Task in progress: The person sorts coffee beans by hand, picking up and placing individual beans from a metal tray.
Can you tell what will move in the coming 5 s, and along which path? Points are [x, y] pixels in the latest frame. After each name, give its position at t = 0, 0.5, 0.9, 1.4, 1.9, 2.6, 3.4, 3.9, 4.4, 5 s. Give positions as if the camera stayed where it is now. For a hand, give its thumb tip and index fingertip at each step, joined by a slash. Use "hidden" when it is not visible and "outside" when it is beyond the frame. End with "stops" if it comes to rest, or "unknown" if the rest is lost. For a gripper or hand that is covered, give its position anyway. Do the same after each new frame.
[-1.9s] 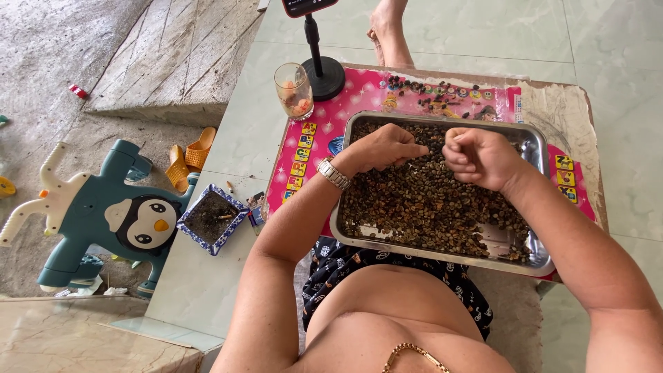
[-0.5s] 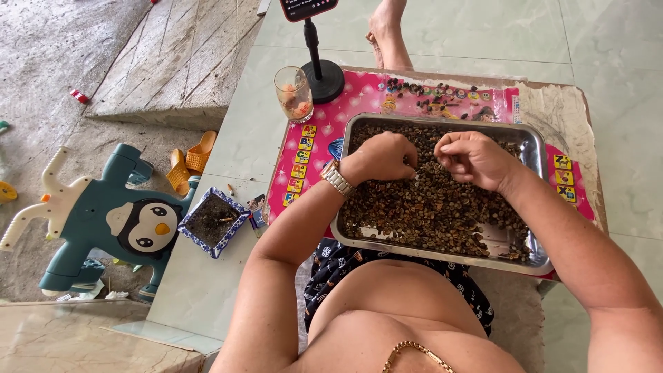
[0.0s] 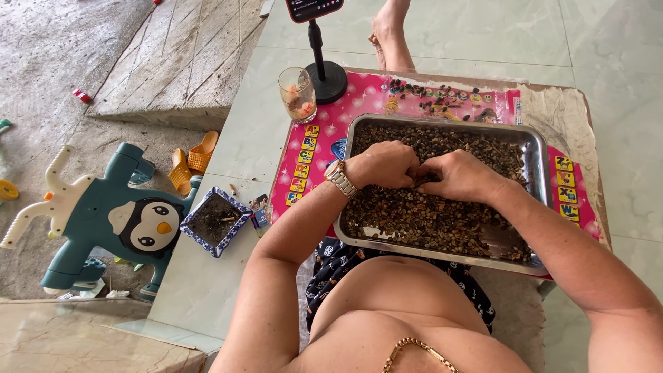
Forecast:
small bunch of coffee beans and husks: [439, 154] [436, 156] [432, 157] [431, 161] [430, 166] [435, 163] [430, 162] [426, 162] [435, 161] [429, 168]
left hand: [411, 180]/[402, 181] [413, 139]/[412, 148] [410, 192]/[410, 185] [408, 192]/[400, 187] [410, 186]/[408, 180] [412, 168]/[410, 165] [414, 163]/[409, 162] [420, 162]/[410, 165] [417, 167]/[415, 168] [407, 176]/[396, 182]
right hand: [421, 191]/[421, 181] [426, 169]/[428, 170] [434, 156]/[432, 160] [425, 186]/[423, 184] [431, 170]/[431, 172] [436, 155]/[437, 170] [425, 170]/[429, 172] [424, 167]/[434, 175] [433, 157]/[444, 174] [435, 162]/[432, 172]

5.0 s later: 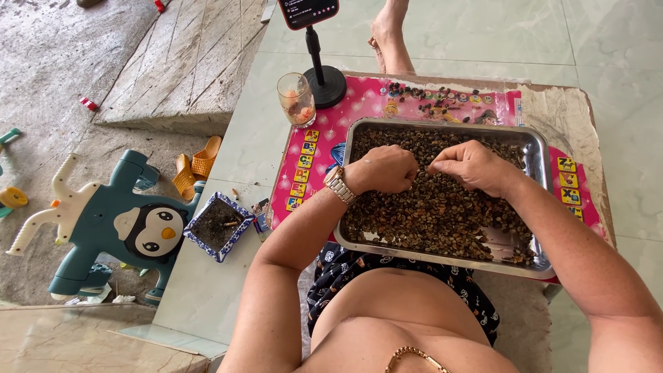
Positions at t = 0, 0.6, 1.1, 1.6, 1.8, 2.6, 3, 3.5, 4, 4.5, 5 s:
small bunch of coffee beans and husks: [429, 170] [439, 147] [447, 126] [441, 103] [438, 112] stops
dark coffee bean: hidden hidden hidden hidden hidden hidden hidden hidden hidden [424, 181] [433, 160]
left hand: [408, 178]/[397, 184] [413, 146]/[405, 154] [412, 118]/[411, 128] [417, 84]/[427, 90] [421, 121]/[409, 123] [421, 108]/[400, 126] [422, 165]/[425, 159] [409, 144]/[412, 128] [419, 144]/[407, 143] [416, 184]/[415, 182] [409, 153]/[419, 153]
right hand: [436, 164]/[433, 174] [429, 190]/[429, 186] [446, 136]/[446, 143] [452, 105]/[443, 101] [446, 124]/[450, 125] [449, 136]/[471, 129] [435, 174]/[442, 160] [459, 167]/[459, 141] [436, 174]/[444, 159] [431, 186]/[432, 183] [440, 163]/[434, 161]

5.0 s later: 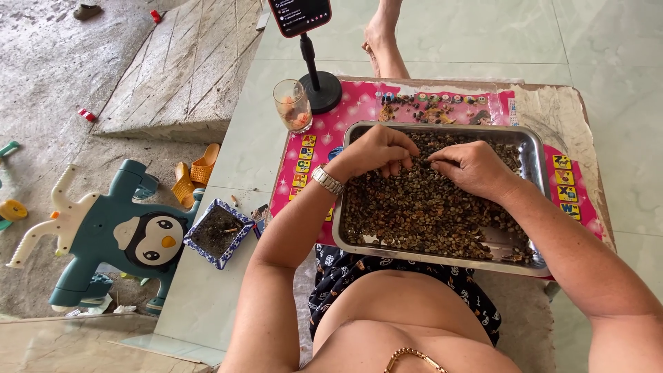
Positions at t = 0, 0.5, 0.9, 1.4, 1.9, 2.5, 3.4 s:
left hand: [405, 154]/[415, 153] [403, 180]/[404, 171] [405, 186]/[401, 177] [409, 179]/[403, 177] [409, 157]/[406, 158] [409, 188]/[413, 180] [406, 182]/[408, 176]
right hand: [436, 163]/[430, 161] [436, 159]/[431, 158] [449, 161]/[436, 168] [428, 186]/[429, 183] [431, 172]/[433, 171] [420, 179]/[424, 174] [437, 163]/[430, 174]

